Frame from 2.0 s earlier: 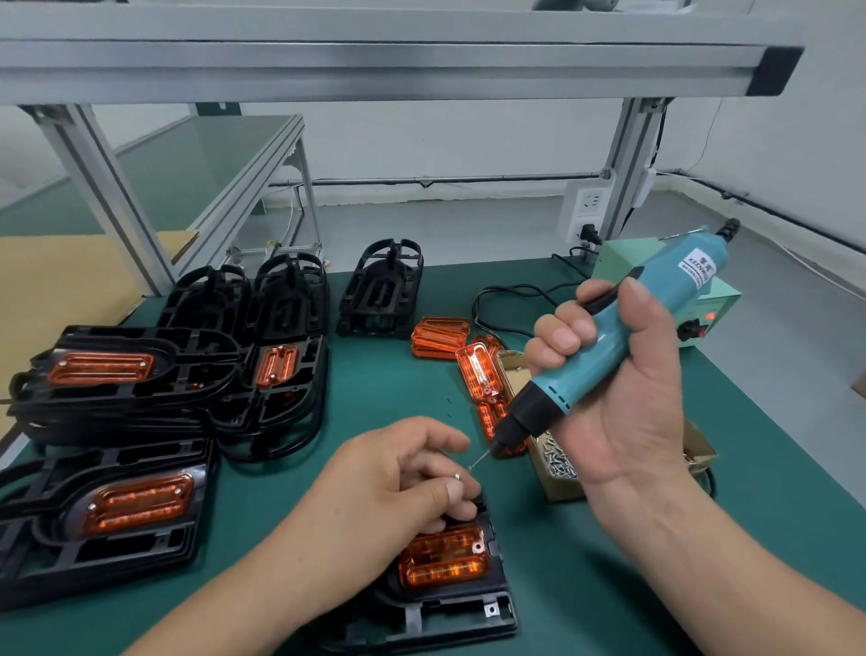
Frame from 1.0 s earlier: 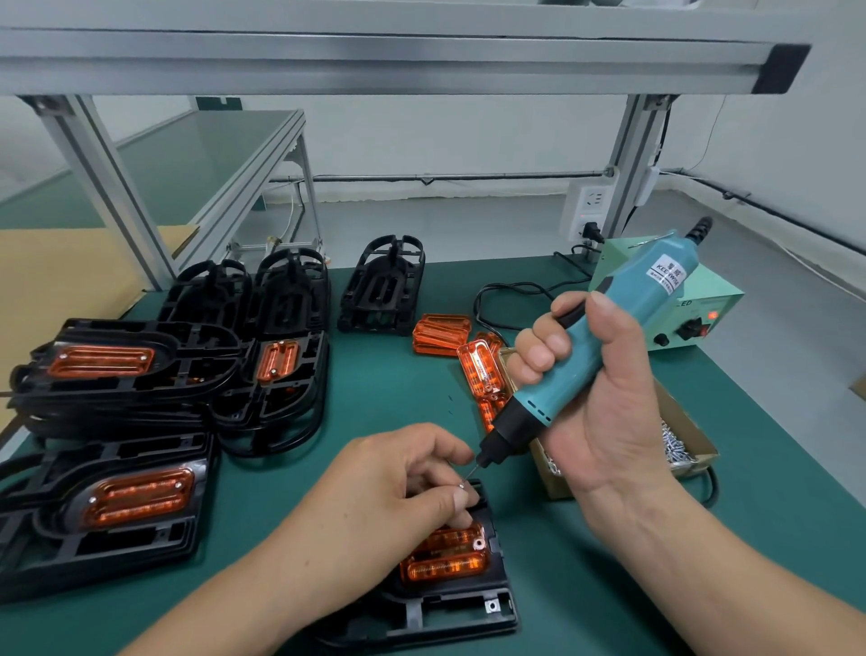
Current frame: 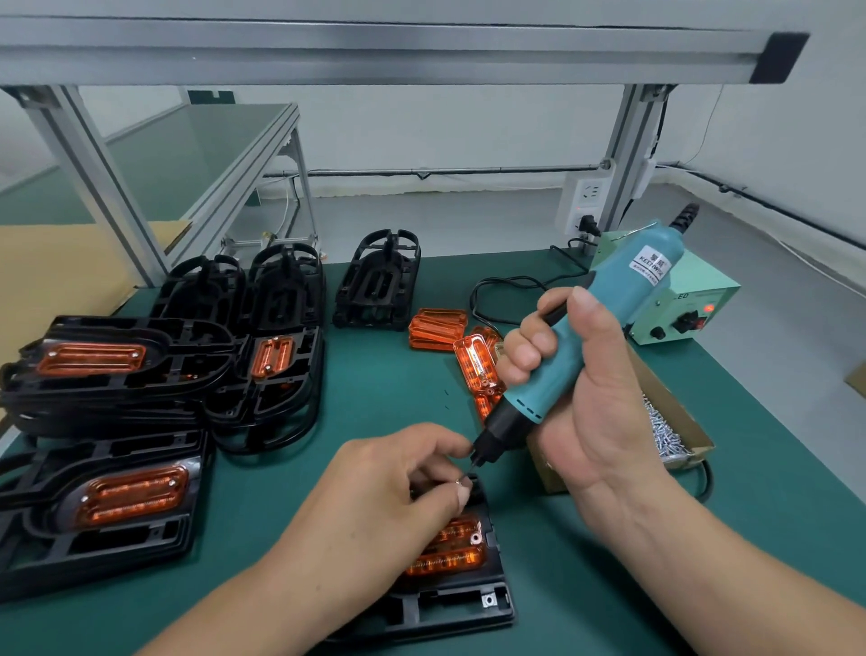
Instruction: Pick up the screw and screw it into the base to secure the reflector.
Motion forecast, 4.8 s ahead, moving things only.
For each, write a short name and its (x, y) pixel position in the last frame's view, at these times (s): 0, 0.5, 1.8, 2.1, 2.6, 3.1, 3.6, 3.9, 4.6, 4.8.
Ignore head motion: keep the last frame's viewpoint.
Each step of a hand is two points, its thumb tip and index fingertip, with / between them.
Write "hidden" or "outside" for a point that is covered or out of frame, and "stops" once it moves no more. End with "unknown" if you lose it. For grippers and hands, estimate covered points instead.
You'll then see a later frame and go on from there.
teal electric screwdriver: (582, 335) (565, 347) (488, 360) (516, 363) (595, 318) (662, 308) (692, 312) (691, 312) (688, 308) (667, 307)
small silver screw: (463, 480) (480, 525) hidden hidden (495, 529) stops
left hand: (463, 491)/(473, 445) (451, 519)/(452, 463) (457, 531)/(457, 488) (455, 528)/(446, 478) (457, 518)/(447, 473) (508, 454)/(501, 432) (586, 447)/(570, 439) (577, 443)/(578, 448) (531, 387)/(542, 399) (485, 406)/(493, 403)
right hand: (557, 293)/(542, 311) (531, 318)/(515, 332) (424, 411)/(446, 434) (454, 397)/(436, 397) (577, 274)/(553, 294) (674, 258)/(646, 280) (708, 268)/(684, 287) (700, 268)/(680, 288) (690, 263)/(673, 283) (667, 257)/(648, 276)

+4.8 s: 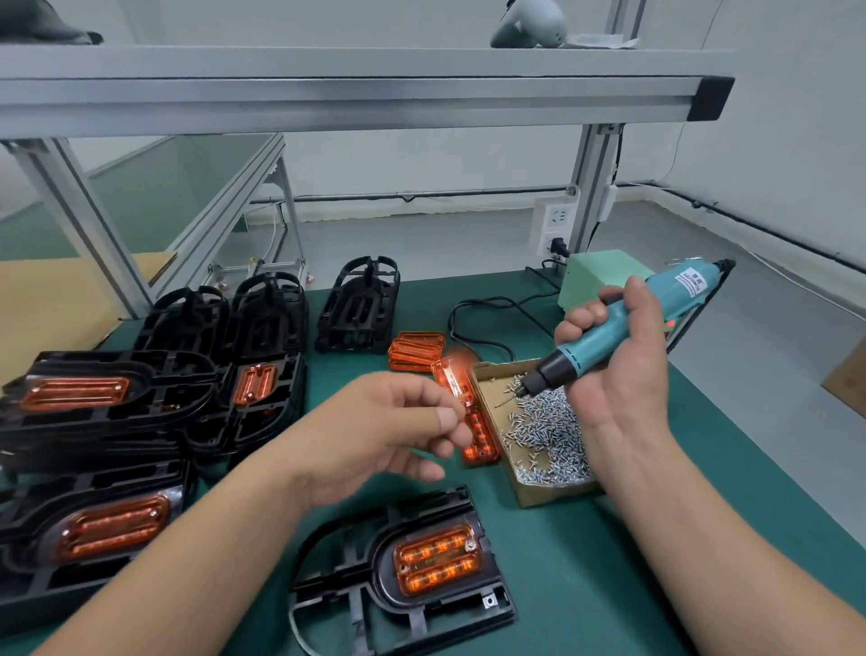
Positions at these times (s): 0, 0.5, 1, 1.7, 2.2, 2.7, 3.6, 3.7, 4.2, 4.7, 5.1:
teal electric screwdriver: (622, 326) (565, 353) (570, 349) (562, 355) (563, 353) (567, 352) (546, 359) (541, 363) (489, 391) (469, 400) (526, 370)
small silver screw: hidden hidden (443, 467) (443, 468) (443, 470) (442, 466) (440, 475) (432, 488) (396, 559) (384, 575) (418, 527)
left hand: (456, 426)/(463, 422) (413, 453)/(430, 441) (448, 473)/(450, 446) (444, 471)/(451, 445) (445, 473)/(452, 449) (443, 473)/(448, 447) (442, 485)/(445, 448) (429, 457)/(436, 435) (390, 537)/(401, 508) (393, 542)/(398, 509) (405, 520)/(427, 480)
right hand: (619, 280)/(604, 298) (558, 302)/(538, 321) (574, 294)/(547, 314) (558, 303)/(534, 320) (551, 304)/(531, 321) (564, 298)/(538, 317) (542, 306)/(519, 327) (537, 311)/(513, 333) (458, 358)/(447, 374) (430, 387)/(421, 392) (511, 326)/(486, 347)

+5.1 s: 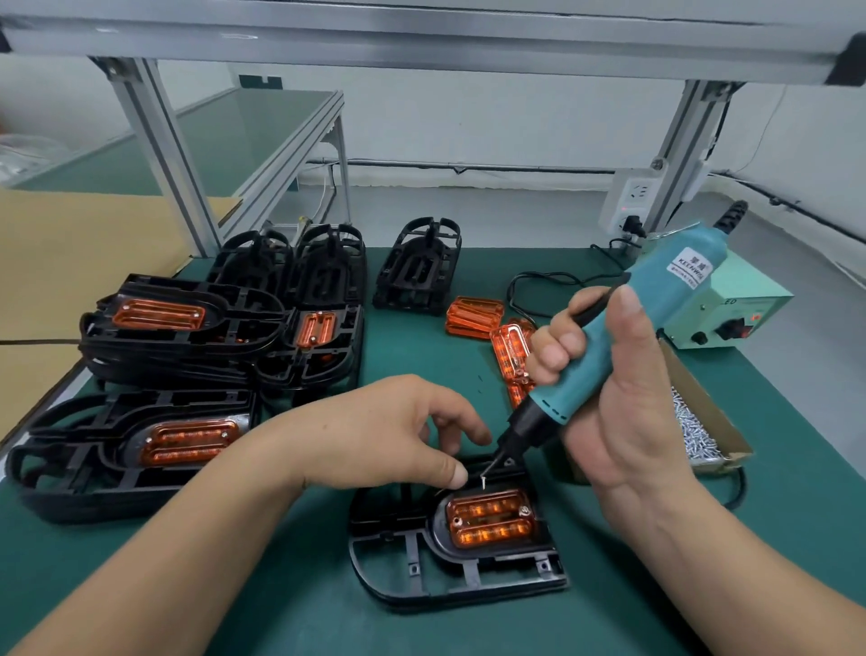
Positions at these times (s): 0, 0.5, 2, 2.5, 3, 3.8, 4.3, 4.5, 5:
teal electric screwdriver: (616, 338) (650, 325) (610, 340) (565, 353) (556, 356) (499, 349) (561, 332) (613, 309) (652, 307)
black plastic base with orange reflector: (456, 533) (456, 533) (456, 533) (455, 533) (455, 533) (456, 533) (461, 530) (461, 527) (410, 497)
small silver screw: (483, 482) (497, 449) (475, 486) (458, 516) (457, 520) (460, 518) (462, 518) (462, 518) hidden
left hand: (464, 474)/(487, 440) (498, 464)/(490, 457) (443, 432)/(448, 416) (450, 493)/(450, 462) (451, 492)/(448, 467) (445, 497)/(449, 475) (457, 491)/(442, 469) (456, 487)/(453, 468) (424, 436)/(478, 443)
right hand: (606, 289)/(573, 310) (654, 276)/(614, 296) (597, 295)/(562, 314) (530, 328)/(503, 338) (510, 352)/(485, 353) (427, 377)/(432, 390) (503, 340)/(472, 337) (596, 266)/(563, 285) (647, 259)/(622, 275)

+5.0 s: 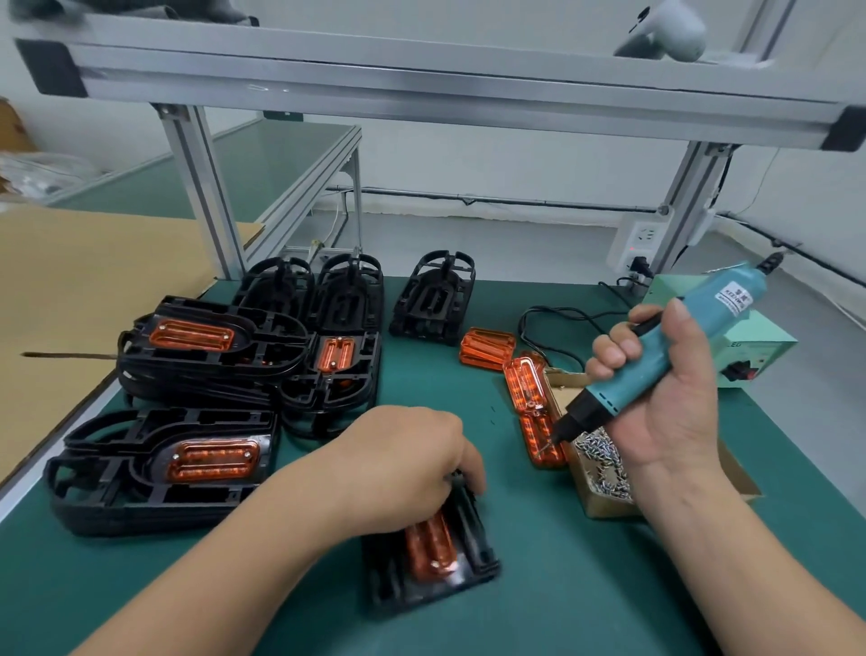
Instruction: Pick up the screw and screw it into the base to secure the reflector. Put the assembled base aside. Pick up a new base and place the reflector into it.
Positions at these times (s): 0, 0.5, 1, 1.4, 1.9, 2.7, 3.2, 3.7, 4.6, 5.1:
teal electric screwdriver: (663, 349) (656, 354) (659, 358) (662, 359) (656, 359) (644, 362) (651, 359) (650, 364) (647, 366) (643, 369)
black plastic base with orange reflector: (426, 525) (422, 500) (412, 448) (349, 461) (147, 438) (175, 440) stops
black plastic base: (434, 293) (434, 293) (434, 293) (434, 293) (434, 293) (434, 293) (434, 293) (442, 288) (469, 303) (448, 450)
left hand: (441, 464)/(492, 474) (490, 469)/(418, 474) (432, 463)/(419, 476) (357, 504)/(334, 484) (132, 475)/(136, 450) (169, 482)/(190, 450) (344, 312)/(326, 338) (468, 299)/(441, 305) (478, 333)/(457, 335) (408, 542)/(403, 511)
right hand: (658, 303)/(634, 317) (645, 309)/(626, 324) (645, 316)/(632, 329) (652, 315)/(639, 330) (642, 316)/(632, 330) (636, 318)/(625, 333) (634, 317)/(625, 329) (634, 320)/(624, 330) (634, 320)/(622, 332) (633, 322)/(618, 336)

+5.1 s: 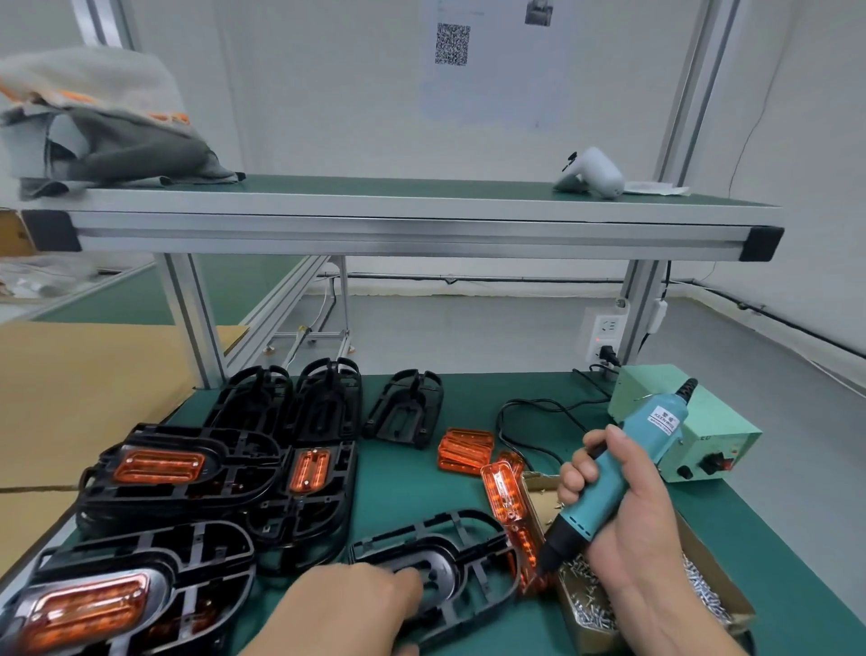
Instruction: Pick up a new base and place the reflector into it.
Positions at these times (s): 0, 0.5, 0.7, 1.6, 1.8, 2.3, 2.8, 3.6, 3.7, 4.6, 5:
teal electric screwdriver: (614, 480) (613, 478) (612, 479) (639, 471) (640, 471) (640, 470) (645, 469) (653, 469) (653, 468) (643, 469) (642, 471)
black plastic base: (426, 579) (432, 612) (434, 612) outside outside outside outside outside stops
orange reflector: (526, 557) (526, 557) (526, 557) (526, 557) (526, 557) (526, 557) (526, 557) (526, 557) (527, 561) outside outside
left hand: outside (435, 563)/(420, 496) (409, 576)/(392, 540) (435, 601)/(416, 582) (429, 639)/(369, 623) outside/(473, 653) unknown
right hand: (598, 431)/(586, 445) (596, 431)/(585, 444) (596, 431)/(584, 445) (626, 421)/(617, 437) stops

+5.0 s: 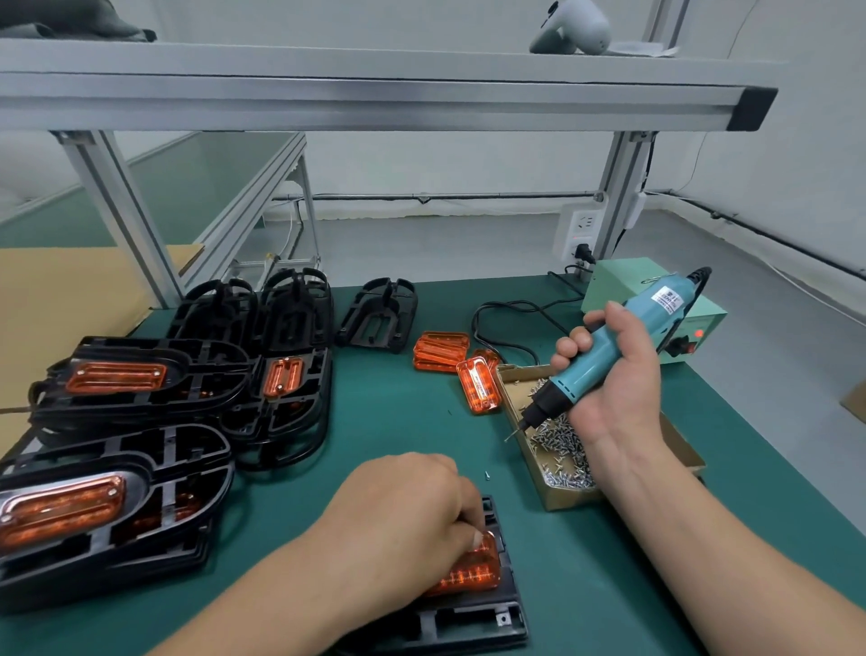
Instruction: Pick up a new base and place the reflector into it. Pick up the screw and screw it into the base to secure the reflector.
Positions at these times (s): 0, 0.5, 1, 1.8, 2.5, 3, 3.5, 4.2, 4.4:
teal electric screwdriver: (612, 349) (612, 348) (612, 349) (607, 344) (601, 349) (600, 349) (597, 349) (583, 362) (578, 368)
small silver screw: hidden hidden hidden hidden (468, 452) (467, 450) (467, 455) (474, 478) (481, 502)
left hand: (484, 518)/(486, 509) (476, 568)/(485, 521) (420, 457)/(447, 412) (453, 433)/(452, 448) (462, 460)/(459, 446) (463, 461)/(460, 447) (464, 467)/(458, 452) (470, 460)/(471, 439) (446, 452)/(459, 437)
right hand: (599, 308)/(589, 324) (599, 306)/(589, 324) (601, 307)/(590, 323) (598, 296)/(576, 311) (610, 297)/(575, 316) (608, 297)/(573, 317) (600, 297)/(567, 317) (584, 304)/(557, 326) (572, 310)/(551, 334)

